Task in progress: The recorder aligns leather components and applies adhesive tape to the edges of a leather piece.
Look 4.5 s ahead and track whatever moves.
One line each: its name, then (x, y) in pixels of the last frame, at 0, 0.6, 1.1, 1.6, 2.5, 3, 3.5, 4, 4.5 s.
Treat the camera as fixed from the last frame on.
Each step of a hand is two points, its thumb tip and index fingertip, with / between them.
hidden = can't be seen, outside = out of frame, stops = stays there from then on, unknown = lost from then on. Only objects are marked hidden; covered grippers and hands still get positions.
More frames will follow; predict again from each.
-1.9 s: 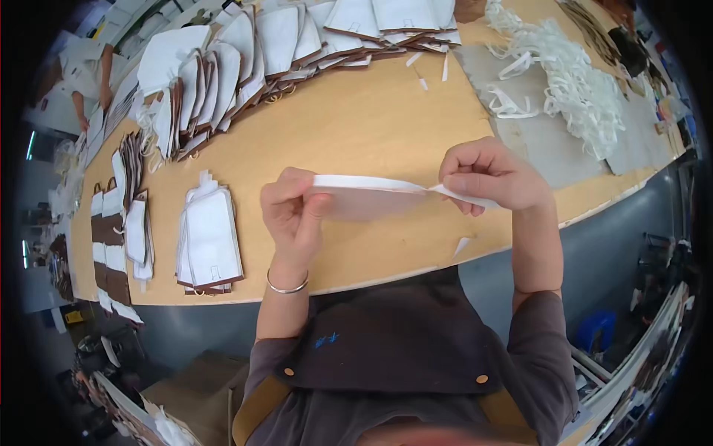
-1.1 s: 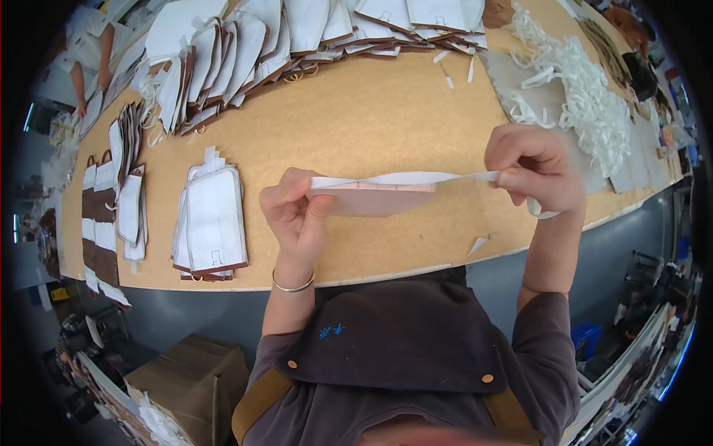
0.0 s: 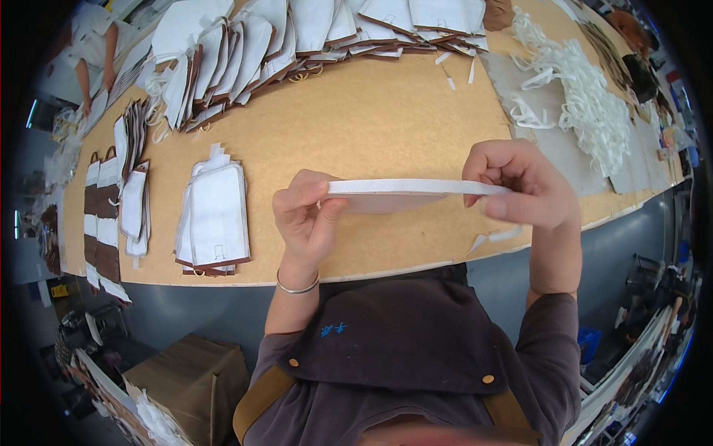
pink rounded panel: (384, 202) (371, 202) (348, 199) (345, 198) (289, 209) (289, 210) (288, 205) (297, 203) (408, 112)
white adhesive tape strip: (410, 186) (382, 190) (349, 183) (373, 182) (291, 200) (291, 200) (287, 191) (306, 182) hidden
left hand: (345, 202)/(319, 190) (325, 203)/(296, 186) (312, 193)/(280, 179) (326, 181)/(331, 176) (237, 215)/(217, 208) (239, 216)/(220, 210) (235, 213)/(213, 207) (265, 202)/(254, 188) (242, 255)/(234, 245)

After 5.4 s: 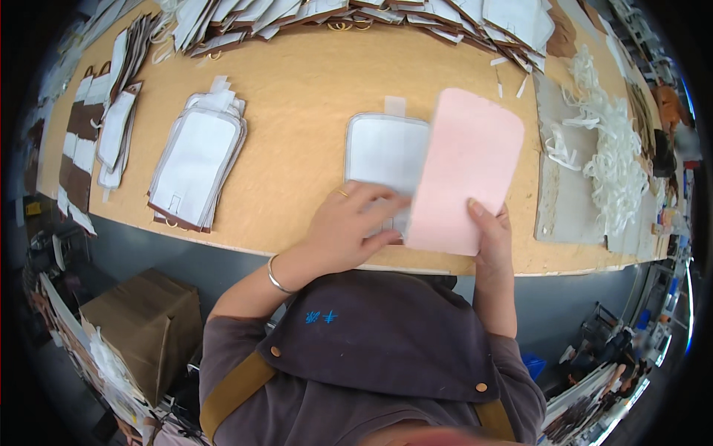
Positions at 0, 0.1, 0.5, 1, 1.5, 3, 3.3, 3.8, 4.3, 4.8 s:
pink rounded panel: (465, 171) (449, 174) (400, 172) (385, 162) (387, 192) (390, 187) (392, 185) (392, 186) (392, 184) (391, 181)
left hand: (393, 234)/(400, 198) (384, 210)/(377, 164) (371, 188)/(349, 145) (358, 180)/(329, 139) (360, 216)/(344, 173) (364, 210)/(349, 172) (365, 207)/(351, 171) (365, 204)/(350, 171) (368, 196)/(350, 167) (368, 194)/(351, 165)
right hand: (473, 200)/(468, 178) (458, 203)/(454, 182) (414, 211)/(410, 185) (427, 205)/(436, 170) (423, 222)/(432, 197) (427, 211)/(433, 197) (427, 210)/(433, 196) (428, 208)/(433, 198) (429, 194)/(435, 186) (428, 193)/(434, 185)

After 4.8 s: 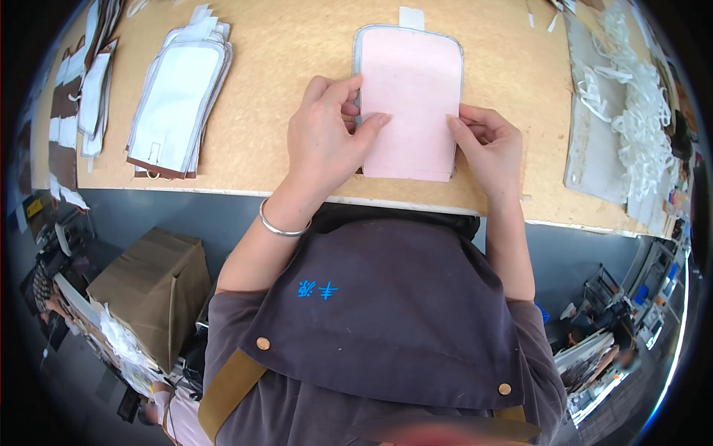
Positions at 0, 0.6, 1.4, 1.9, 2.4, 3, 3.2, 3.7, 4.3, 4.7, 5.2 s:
pink rounded panel: (409, 104) (409, 104) (411, 99) (413, 95) (415, 105) (411, 107) (431, 82) (440, 62) (416, 38) (408, 36) (394, 26)
brown leather panel with white lining: (407, 99) (407, 99) (407, 99) (410, 94) (412, 101) (408, 104) (425, 77) (433, 58) (412, 35) (407, 34) (391, 27)
left hand: (382, 118)/(361, 84) (382, 120)/(360, 86) (424, 161)/(434, 112) (427, 163)/(438, 115) (398, 49)/(394, 23) (399, 60)/(398, 32) (392, 112)/(404, 71) (407, 128)/(408, 61) (393, 91)/(375, 52) (384, 90)/(373, 53) (373, 90)/(361, 50)
right hand: (453, 120)/(458, 113) (451, 124)/(456, 116) (421, 18)/(427, 6) (418, 21)/(431, 25) (435, 62)/(417, 7) (438, 56)/(443, 47) (466, 32)/(472, 24) (490, 9)/outside (445, 97)/(447, 65) (441, 95)/(452, 66) (434, 91)/(444, 64)

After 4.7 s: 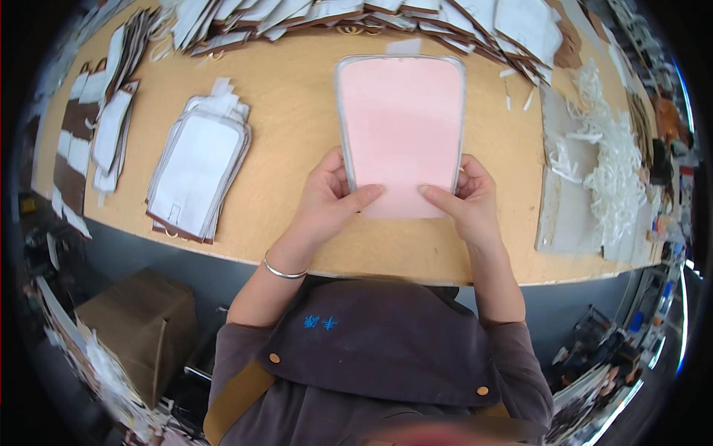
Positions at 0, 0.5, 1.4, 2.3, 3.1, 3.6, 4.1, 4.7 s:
pink rounded panel: (402, 136) (391, 126) (377, 119) (366, 110) (442, 121) (443, 116) (445, 116) (405, 125)
brown leather panel with white lining: (401, 133) (390, 124) (377, 117) (367, 107) (438, 117) (439, 113) (442, 114) (404, 122)
left hand: (380, 186)/(372, 151) (371, 184)/(362, 146) (358, 175)/(348, 147) (356, 173)/(341, 146) (392, 169)/(397, 147) (393, 174)/(391, 156) (394, 178)/(380, 151) (398, 135)/(385, 105)
right hand: (426, 188)/(437, 160) (421, 186)/(430, 160) (436, 171)/(428, 160) (425, 176)/(429, 162) (447, 151)/(449, 126) (450, 146)/(453, 123) (442, 142)/(452, 122) (410, 156)/(420, 134)

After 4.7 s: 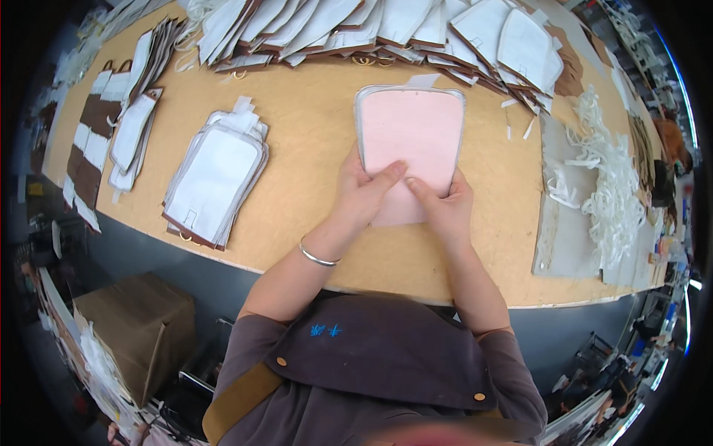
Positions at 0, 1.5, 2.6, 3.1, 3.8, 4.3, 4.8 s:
pink rounded panel: (409, 153) (421, 201) (429, 207) (427, 219) (434, 216) (452, 193) (450, 241)
brown leather panel with white lining: (408, 149) (421, 197) (428, 203) (427, 215) (434, 212) (451, 185) (447, 245)
left hand: (402, 162)/(392, 133) (422, 172)/(416, 144) (409, 191)/(405, 159) (396, 204)/(400, 178) (416, 211)/(420, 169) (451, 255)/(470, 230) (432, 254)/(440, 233)
right hand: (412, 181)/(423, 161) (436, 182)/(443, 156) (455, 199)/(464, 171) (448, 210)/(456, 180) (451, 199)/(466, 163) (495, 203)/(510, 175) (471, 259)/(474, 239)

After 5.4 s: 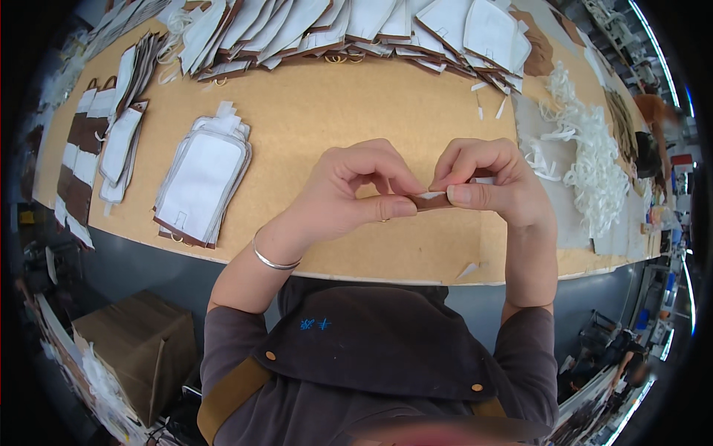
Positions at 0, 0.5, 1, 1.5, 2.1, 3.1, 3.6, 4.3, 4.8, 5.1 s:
pink rounded panel: hidden hidden hidden hidden hidden hidden hidden hidden (376, 174) (388, 184)
brown leather panel with white lining: (429, 203) (412, 189) (398, 190) (393, 194) (395, 191) (385, 192) (385, 191) (388, 194) (376, 172) (389, 183)
left hand: (409, 220)/(409, 203) (396, 178)/(403, 163) (383, 171)/(391, 159) (374, 173)/(382, 164) (377, 170)/(384, 162) (365, 161)/(373, 154) (372, 161)/(372, 162) (382, 162)/(385, 160) (359, 137)/(361, 115) (378, 153)/(372, 125)
right hand: (451, 204)/(451, 197) (431, 169)/(434, 169) (418, 165)/(419, 165) (411, 166)/(414, 168) (405, 161)/(410, 165) (393, 157)/(402, 164) (394, 157)/(401, 166) (404, 182)/(416, 168) (410, 187)/(417, 160) (409, 147)/(417, 131)

